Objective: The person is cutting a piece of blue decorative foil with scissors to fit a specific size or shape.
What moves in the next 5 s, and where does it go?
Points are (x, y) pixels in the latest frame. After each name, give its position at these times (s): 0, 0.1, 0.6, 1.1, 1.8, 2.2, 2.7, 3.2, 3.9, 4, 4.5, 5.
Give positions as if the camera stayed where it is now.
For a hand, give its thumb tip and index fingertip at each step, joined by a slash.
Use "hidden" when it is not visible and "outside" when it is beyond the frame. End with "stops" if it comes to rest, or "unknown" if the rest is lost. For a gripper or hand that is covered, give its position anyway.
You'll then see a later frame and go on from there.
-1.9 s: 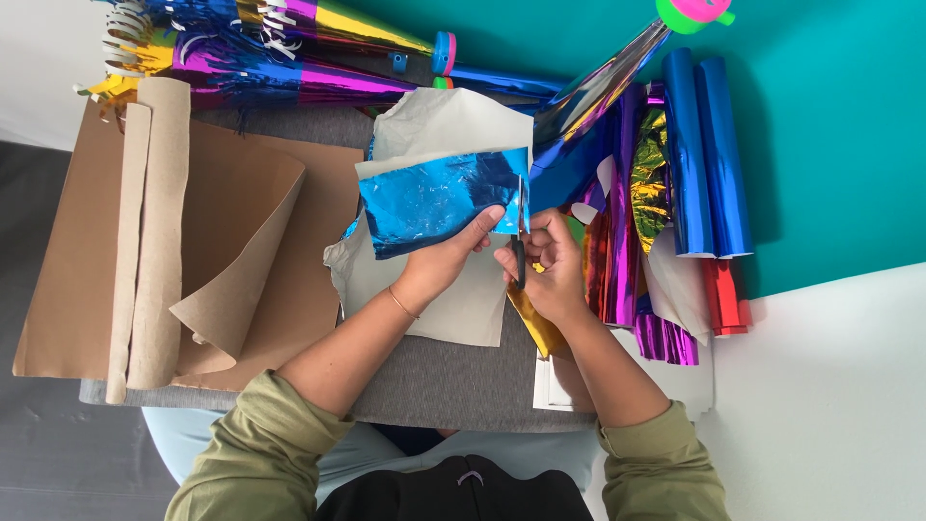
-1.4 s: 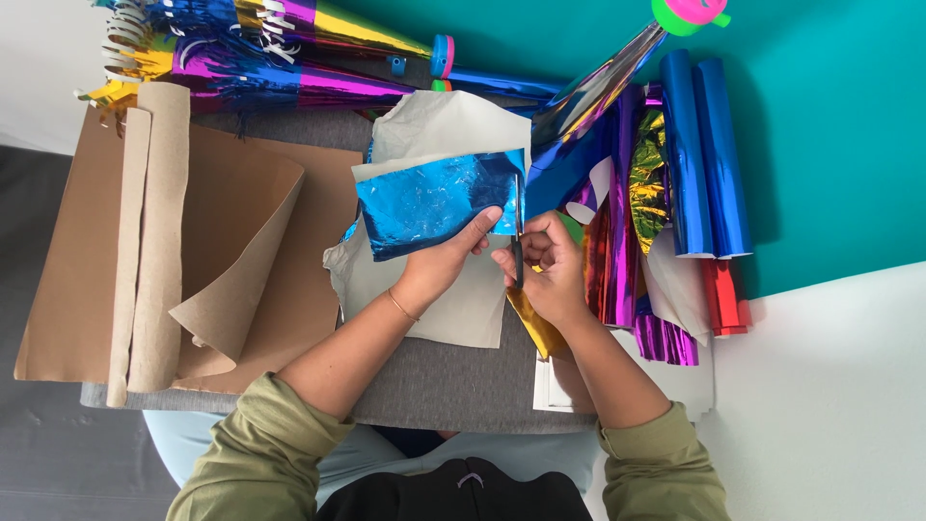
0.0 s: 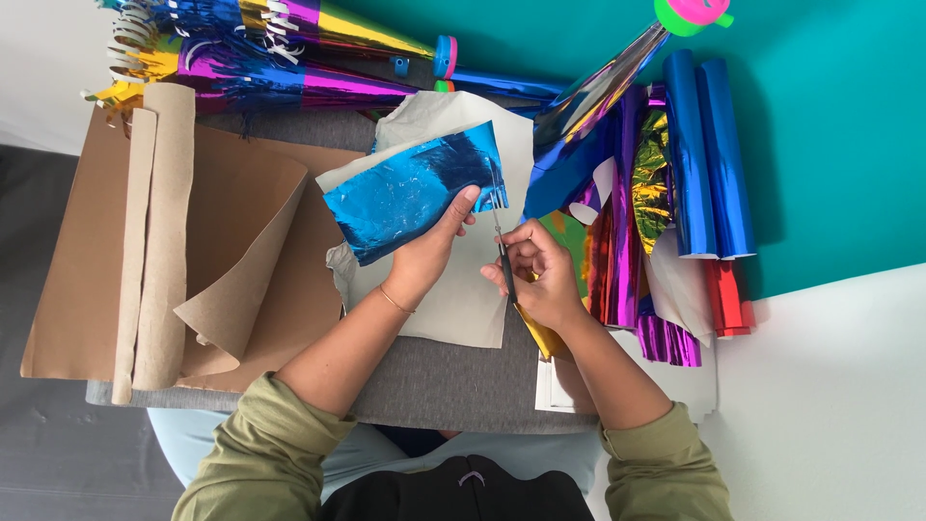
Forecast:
blue foil piece: (415, 190) (415, 188) (418, 190) (426, 190) (440, 198) (441, 202) (442, 202) (437, 199) (416, 192) (416, 193) (426, 197) (431, 200)
black-handled scissors: (502, 252) (502, 250) (504, 249) (507, 245) (517, 243) (520, 243) (520, 243) (518, 242) (501, 254) (501, 254) (503, 251) (506, 247)
left hand: (474, 184)/(470, 201) (473, 185)/(471, 203) (480, 189)/(475, 208) (485, 197)/(480, 217) (497, 209)/(492, 232) (502, 211)/(496, 236) (501, 211)/(496, 233) (497, 207)/(492, 230) (477, 189)/(473, 208) (476, 190)/(472, 209) (485, 197)/(479, 217) (489, 202)/(484, 226)
right hand: (485, 266)/(501, 240) (485, 265)/(500, 239) (487, 262)/(502, 239) (488, 261)/(506, 237) (495, 256)/(519, 238) (496, 256)/(521, 239) (498, 255)/(521, 237) (497, 259)/(521, 239) (484, 272)/(499, 245) (485, 272)/(500, 245) (487, 268)/(502, 241) (486, 262)/(503, 237)

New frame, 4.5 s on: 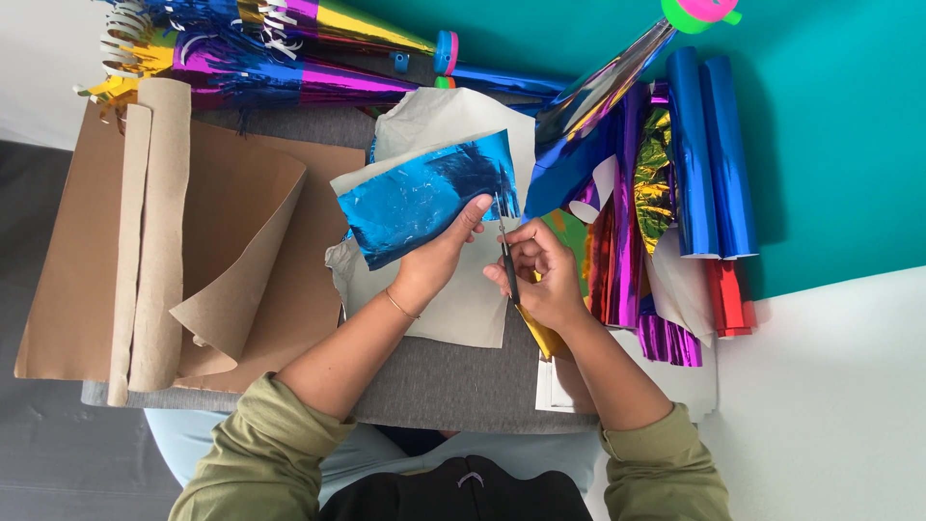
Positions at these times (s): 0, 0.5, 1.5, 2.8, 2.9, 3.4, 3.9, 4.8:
blue foil piece: (427, 195) (432, 198) (443, 206) (440, 205) (429, 197) (481, 217) (511, 214) (461, 167)
black-handled scissors: (505, 249) (507, 246) (514, 241) (514, 241) (508, 249) (582, 221) (594, 215) (524, 247)
left hand: (486, 195)/(480, 215) (491, 200)/(485, 224) (504, 211)/(498, 237) (503, 209)/(495, 236) (485, 200)/(479, 227) (533, 231)/(516, 253) (536, 235)/(526, 246) (483, 180)/(499, 204)
right hand: (488, 266)/(503, 239) (488, 261)/(505, 235) (494, 256)/(520, 238) (493, 259)/(517, 237) (488, 269)/(504, 235) (536, 224)/(569, 202) (553, 215)/(594, 200) (501, 263)/(505, 236)

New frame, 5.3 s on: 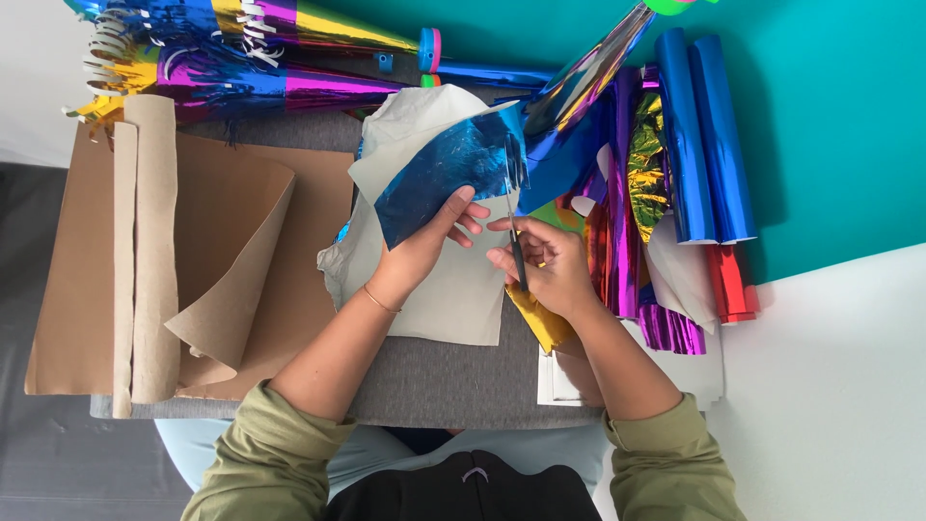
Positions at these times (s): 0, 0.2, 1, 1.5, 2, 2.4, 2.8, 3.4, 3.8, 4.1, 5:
blue foil piece: (447, 171) (447, 170) (452, 174) (461, 179) (475, 184) (475, 184) (475, 186) (430, 163) (438, 170) (439, 170) (464, 181)
black-handled scissors: (515, 242) (514, 241) (516, 231) (523, 229) (528, 225) (529, 223) (528, 224) (501, 241) (505, 235) (507, 234) (519, 231)
left hand: (469, 183)/(488, 209) (469, 184)/(487, 207) (472, 192)/(485, 214) (486, 196)/(496, 220) (492, 205)/(499, 228) (492, 205)/(498, 228) (489, 208)/(496, 229) (457, 178)/(473, 202) (462, 183)/(478, 207) (462, 183)/(480, 208) (481, 200)/(492, 224)
right hand: (492, 255)/(494, 226) (491, 254)/(493, 228) (493, 251)/(494, 226) (497, 245)/(501, 226) (497, 239)/(507, 229) (497, 235)/(511, 232) (499, 235)/(512, 236) (480, 259)/(481, 232) (481, 253)/(485, 230) (482, 251)/(486, 232) (493, 244)/(497, 227)

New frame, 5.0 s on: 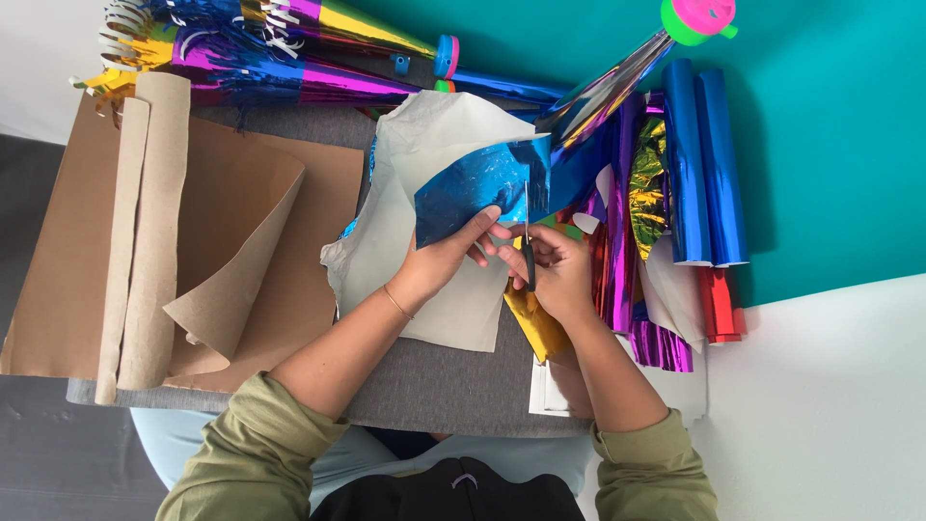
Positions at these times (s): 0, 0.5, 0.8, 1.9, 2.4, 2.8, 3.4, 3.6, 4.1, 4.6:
blue foil piece: (480, 185) (491, 195) (490, 193) (449, 164) (452, 165) (463, 172) (461, 169) (461, 169) (467, 175) (469, 178)
left hand: (496, 205)/(503, 229) (504, 217)/(508, 241) (505, 215)/(509, 239) (476, 184)/(488, 207) (476, 184)/(491, 207) (483, 191)/(497, 215) (482, 189)/(495, 213) (483, 189)/(494, 212) (485, 194)/(495, 216) (488, 197)/(499, 221)

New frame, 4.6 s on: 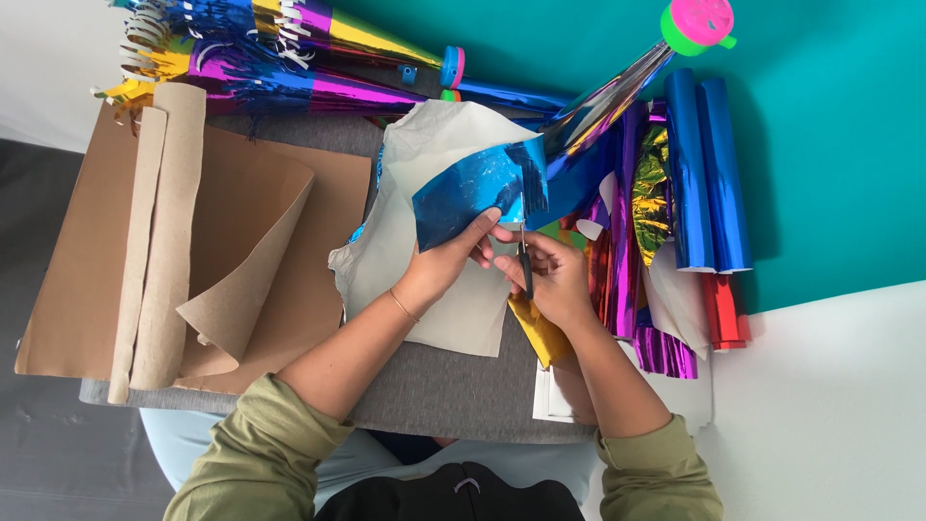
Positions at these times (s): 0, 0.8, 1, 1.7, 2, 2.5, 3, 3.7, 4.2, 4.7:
blue foil piece: (479, 187) (492, 202) (492, 199) (481, 188) (467, 176) (472, 182) (474, 181) (485, 193) (495, 200) (500, 203)
left hand: (498, 206)/(507, 229) (505, 223)/(510, 245) (507, 220)/(512, 244) (498, 208)/(505, 231) (489, 195)/(501, 218) (490, 202)/(502, 223) (493, 201)/(504, 223) (498, 212)/(505, 235) (509, 221)/(512, 246) (511, 225)/(516, 248)

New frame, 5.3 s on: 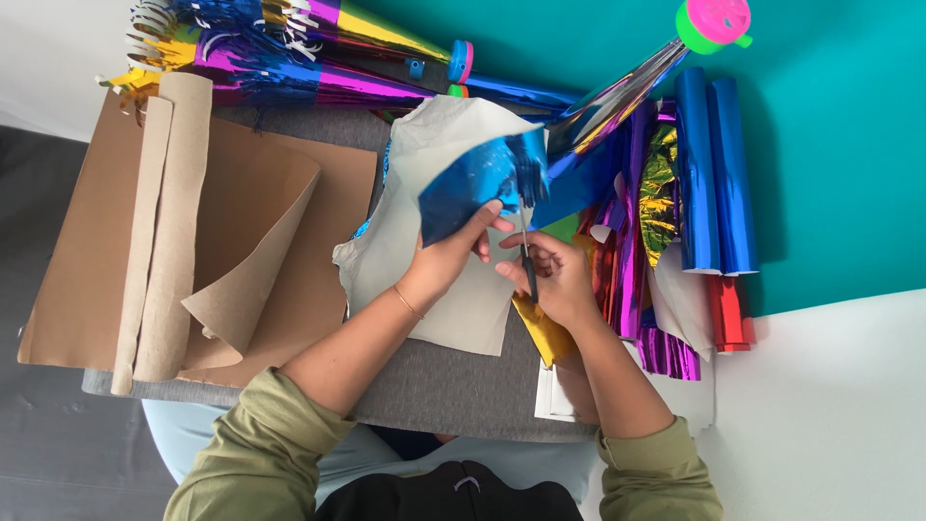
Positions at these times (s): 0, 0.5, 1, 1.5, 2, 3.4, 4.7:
blue foil piece: (483, 179) (482, 183) (488, 188) (495, 194) (505, 204) (481, 182) (514, 215)
black-handled scissors: (525, 252) (522, 253) (524, 249) (528, 247) (535, 250) (534, 258) (552, 250)
left hand: (498, 201)/(509, 225) (498, 203)/(510, 224) (509, 206)/(515, 230) (513, 213)/(519, 238) (513, 228)/(515, 251) (498, 204)/(505, 229) (519, 237)/(522, 261)
right hand: (501, 266)/(507, 245) (499, 267)/(505, 247) (503, 264)/(513, 244) (506, 260)/(519, 242) (508, 260)/(522, 238) (511, 272)/(517, 257) (520, 257)/(535, 251)

